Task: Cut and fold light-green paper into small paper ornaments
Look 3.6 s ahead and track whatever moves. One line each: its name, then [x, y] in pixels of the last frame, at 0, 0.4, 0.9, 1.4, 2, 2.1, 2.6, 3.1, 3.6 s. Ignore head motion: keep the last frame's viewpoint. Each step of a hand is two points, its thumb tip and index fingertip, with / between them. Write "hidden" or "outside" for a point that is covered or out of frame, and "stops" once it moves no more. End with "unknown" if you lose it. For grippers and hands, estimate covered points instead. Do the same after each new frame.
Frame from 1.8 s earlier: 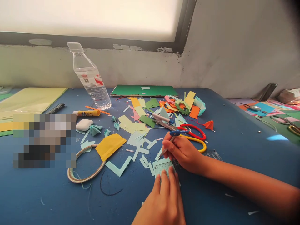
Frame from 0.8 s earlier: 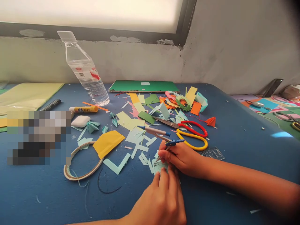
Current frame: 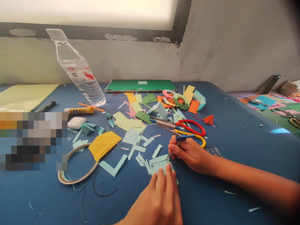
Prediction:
light-green paper square: [160, 165] [160, 165] [160, 165] [168, 172] [162, 174] [162, 174] [162, 174] [159, 176] [159, 178]
clear plastic ruler: [185, 161] [185, 161] [185, 162] [189, 168] [188, 165] [190, 167] [195, 162] [197, 171] [192, 171]
blue and silver drawing compass: [178, 135] [178, 135] [198, 119] [199, 140] [197, 148] [193, 141] stops
left hand: [170, 192]/[177, 173] [170, 192]/[177, 173] [172, 193]/[177, 172] [156, 175]/[161, 178] [169, 166]/[164, 155] [169, 163]/[163, 157] [168, 162]/[164, 156] [151, 166]/[149, 163] [149, 174]/[149, 173]
right hand: [168, 146]/[173, 158] [169, 145]/[173, 157] [185, 130]/[182, 143] [208, 146]/[200, 150] [199, 159]/[197, 139] [197, 161]/[193, 141] [182, 179]/[176, 173] [176, 187]/[166, 183] [174, 181]/[164, 179]

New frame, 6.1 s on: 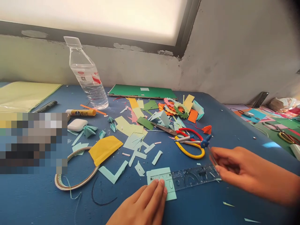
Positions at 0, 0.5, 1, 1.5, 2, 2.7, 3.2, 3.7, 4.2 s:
light-green paper square: [162, 181] [162, 181] [162, 181] [162, 181] [162, 181] [162, 182] [162, 181] [167, 189] [162, 190]
clear plastic ruler: [187, 179] [186, 178] [185, 178] [184, 177] [185, 176] [185, 176] [187, 180] [195, 191] [218, 217]
blue and silver drawing compass: [199, 142] [171, 148] [169, 152] [181, 151] [185, 152] [185, 152] [217, 168] [217, 214] outside
right hand: [215, 171]/[225, 180] [161, 170]/[161, 170] [161, 175]/[161, 174] [170, 172]/[173, 173] [174, 170]/[177, 172] [175, 171]/[177, 173] [186, 167]/[181, 171] [190, 196]/[204, 196] [214, 220]/[213, 207]

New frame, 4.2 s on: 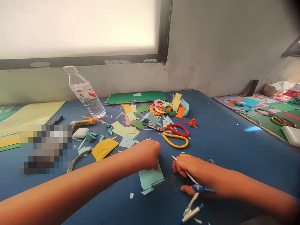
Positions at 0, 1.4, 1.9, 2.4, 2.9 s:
light-green paper square: [151, 176] [150, 158] [152, 169] [151, 174] [151, 173]
clear plastic ruler: [177, 182] [195, 175] [195, 175] [188, 186] [167, 170]
blue and silver drawing compass: [195, 192] [176, 171] [177, 166] [203, 199] [182, 184]
left hand: [155, 172]/[156, 162] [144, 158]/[147, 161] [145, 161]/[145, 161] [140, 170]/[145, 173] [142, 179]/[145, 170]
right hand: [188, 192]/[185, 182] [162, 155]/[168, 160] [160, 165]/[173, 159] [196, 197]/[192, 186] [172, 181]/[175, 173]

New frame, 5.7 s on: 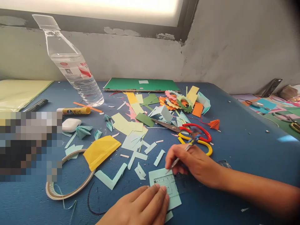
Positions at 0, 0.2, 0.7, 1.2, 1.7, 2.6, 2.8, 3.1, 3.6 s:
light-green paper square: hidden hidden [168, 193] [166, 185] [166, 185] [169, 194] [166, 194] [164, 191] [168, 199]
clear plastic ruler: hidden hidden [195, 181] [193, 179] [193, 179] [192, 185] [191, 186] [197, 191] [198, 194]
blue and silver drawing compass: [191, 142] [174, 150] [175, 157] [190, 151] [191, 149] [241, 217] [232, 209] [222, 194] [213, 200]
right hand: [172, 147]/[170, 173] [154, 164]/[163, 179] [153, 170]/[168, 182] [169, 163]/[181, 178] [171, 160]/[180, 176] [209, 206]/[213, 195] [197, 195]/[211, 192] [202, 201]/[209, 187] [206, 200]/[203, 191]

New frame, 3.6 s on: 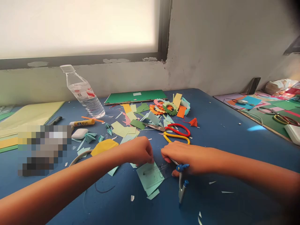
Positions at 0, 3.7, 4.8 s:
light-green paper square: [150, 177] [141, 165] [142, 165]
clear plastic ruler: [167, 168] [165, 158] [166, 159]
blue and silver drawing compass: [181, 174] [154, 145] [159, 153]
left hand: [152, 163]/[150, 165] [137, 177]/[147, 176] [139, 178]/[147, 176]
right hand: [178, 176]/[173, 167] [134, 149]/[144, 158] [142, 155]/[154, 158]

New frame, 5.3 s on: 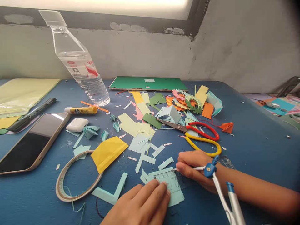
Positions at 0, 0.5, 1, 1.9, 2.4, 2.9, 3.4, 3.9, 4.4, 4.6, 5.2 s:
light-green paper square: [168, 185] [167, 191] [165, 184] [176, 168] [174, 174] [160, 155] [167, 169] [147, 158] hidden hidden [163, 177]
clear plastic ruler: [195, 174] [207, 197] [213, 204] stops
blue and silver drawing compass: [215, 177] [204, 144] [213, 156] [214, 159] stops
red and yellow scissors: [194, 134] [194, 134] [194, 134] [194, 134] [194, 134] [196, 128] [218, 119] [216, 163] [213, 202] [211, 201] [209, 198]
left hand: [163, 205]/[170, 197] outside [163, 183]/[157, 168] [174, 171]/[167, 169] [173, 180]/[171, 167] [161, 167]/[162, 154] [167, 180]/[166, 161] unknown
right hand: [173, 164]/[190, 175] [205, 152]/[229, 171] [204, 150]/[233, 168] [180, 169]/[183, 170] [195, 161]/[186, 148] [195, 134]/[194, 126] [215, 129]/[209, 116] [207, 203]/[192, 157] outside/[179, 182] outside/[179, 186] outside/[187, 193]

